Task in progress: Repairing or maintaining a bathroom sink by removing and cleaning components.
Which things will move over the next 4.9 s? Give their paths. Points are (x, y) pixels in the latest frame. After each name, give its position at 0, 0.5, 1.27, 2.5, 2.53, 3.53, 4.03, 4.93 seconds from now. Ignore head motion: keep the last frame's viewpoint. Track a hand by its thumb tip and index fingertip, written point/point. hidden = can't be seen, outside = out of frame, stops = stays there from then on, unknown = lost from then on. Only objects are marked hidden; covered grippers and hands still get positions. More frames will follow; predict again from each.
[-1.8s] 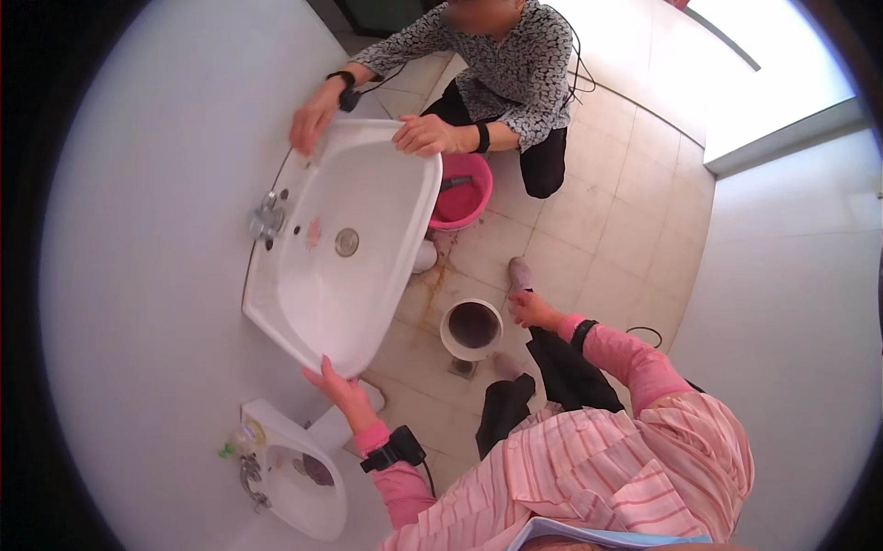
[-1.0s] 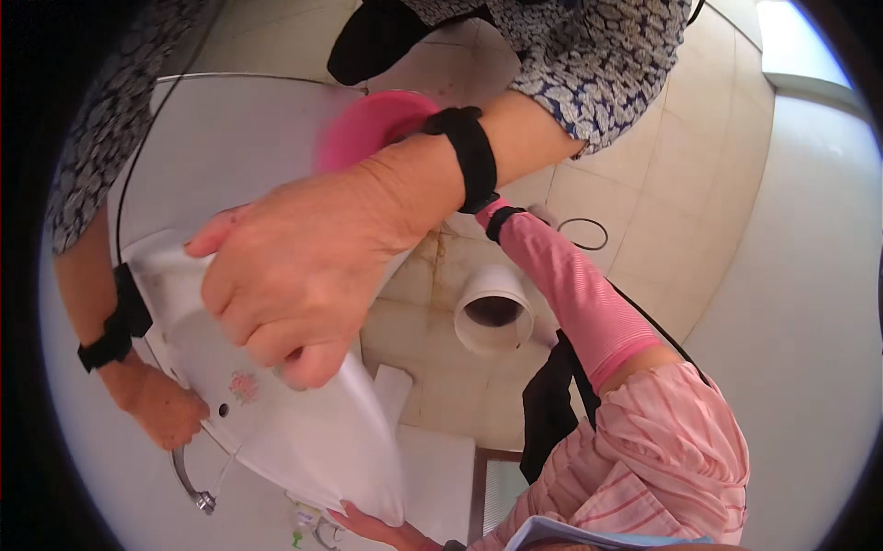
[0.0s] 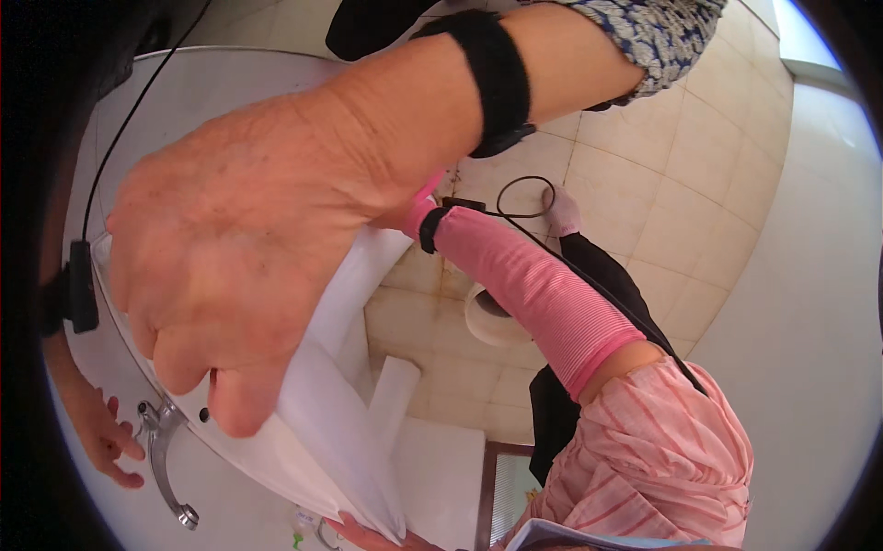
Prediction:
pink plastic basin: (428, 187) hidden hidden hidden hidden (387, 239) stops
round metal drain stopper: (267, 392) (267, 392) (267, 392) (272, 360) (273, 367) (270, 408) stops
left hand: (343, 512)/(328, 510) (335, 519)/(323, 515) (341, 493)/(325, 498) (343, 497)/(325, 500) (343, 498)/(326, 500) (331, 500)/(316, 501) (328, 495)/(311, 497) (329, 494)/(311, 495)
right hand: (356, 206)/(355, 165) (235, 333)/(232, 342) (433, 492)/(366, 501) (303, 356)/(271, 333) (306, 361)/(274, 339) (349, 515)/(307, 496) (633, 342)/(614, 324) (660, 397)/(661, 384)

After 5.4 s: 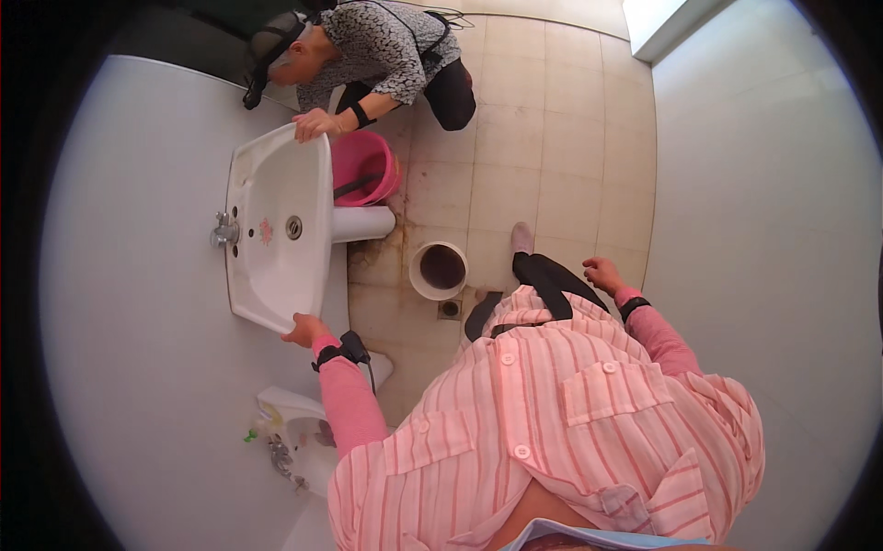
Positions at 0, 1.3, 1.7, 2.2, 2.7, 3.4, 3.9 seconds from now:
right hand: (587, 272)/(584, 264) (589, 267)/(586, 260) (592, 262)/(588, 257) (583, 247)/(580, 240) (575, 238)/(571, 234) stops

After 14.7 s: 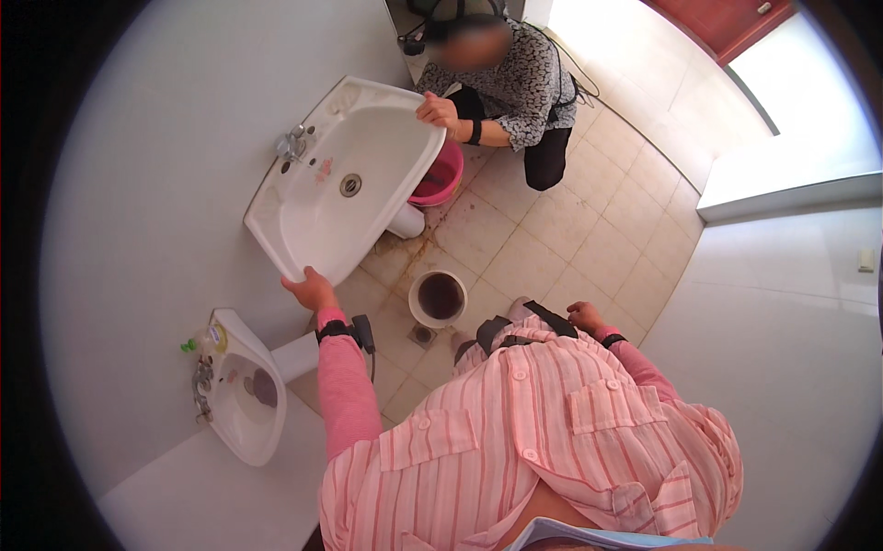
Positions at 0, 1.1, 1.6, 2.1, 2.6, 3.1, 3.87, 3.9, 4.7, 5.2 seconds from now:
chrome faucet handle: (299, 131) (299, 131) (299, 131) (299, 131) (299, 131) (299, 131) (299, 131) (299, 131) (322, 121) (324, 115)
right hand: (572, 315)/(568, 310) (574, 314)/(569, 309) (574, 318)/(570, 312) (573, 318)/(568, 314) (574, 316)/(569, 312) (536, 247)/(532, 239) (369, 159)/(363, 153) (364, 157)/(358, 150) (313, 119)/(318, 116) (371, 143)/(370, 139)

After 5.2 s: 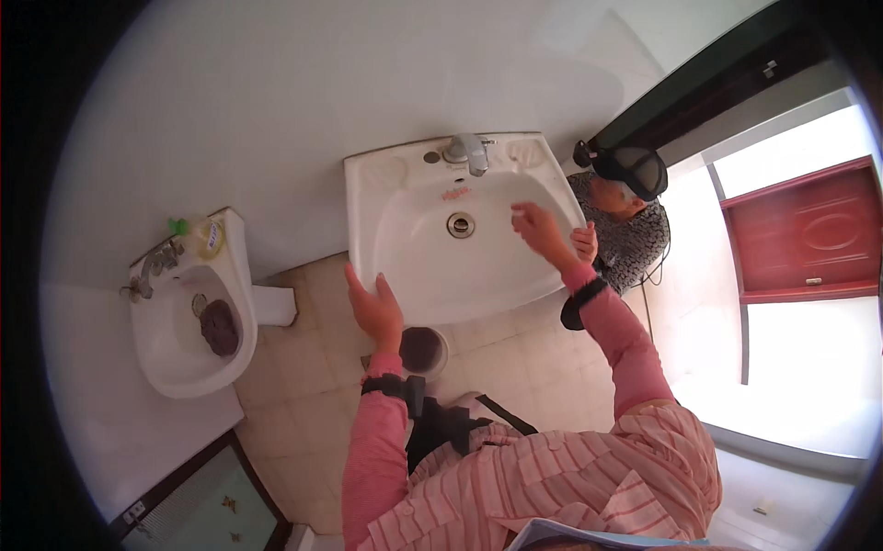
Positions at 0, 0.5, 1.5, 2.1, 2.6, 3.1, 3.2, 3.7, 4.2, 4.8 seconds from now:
left hand: (376, 279)/(344, 267) (374, 275)/(342, 263) (395, 273)/(361, 259) (402, 278)/(368, 257) (400, 293)/(377, 267) (392, 274)/(387, 260) (394, 268)/(389, 254) (419, 268)/(415, 249) (424, 261)/(420, 243) (424, 261)/(423, 246)
right hand: (512, 215)/(511, 208) (530, 247)/(529, 242) (422, 291)/(417, 280) (418, 296)/(419, 282) (422, 301)/(415, 297) (430, 307)/(424, 302) (430, 310)/(424, 305) (431, 322)/(425, 315) (445, 339)/(442, 333) (417, 321)/(421, 314)

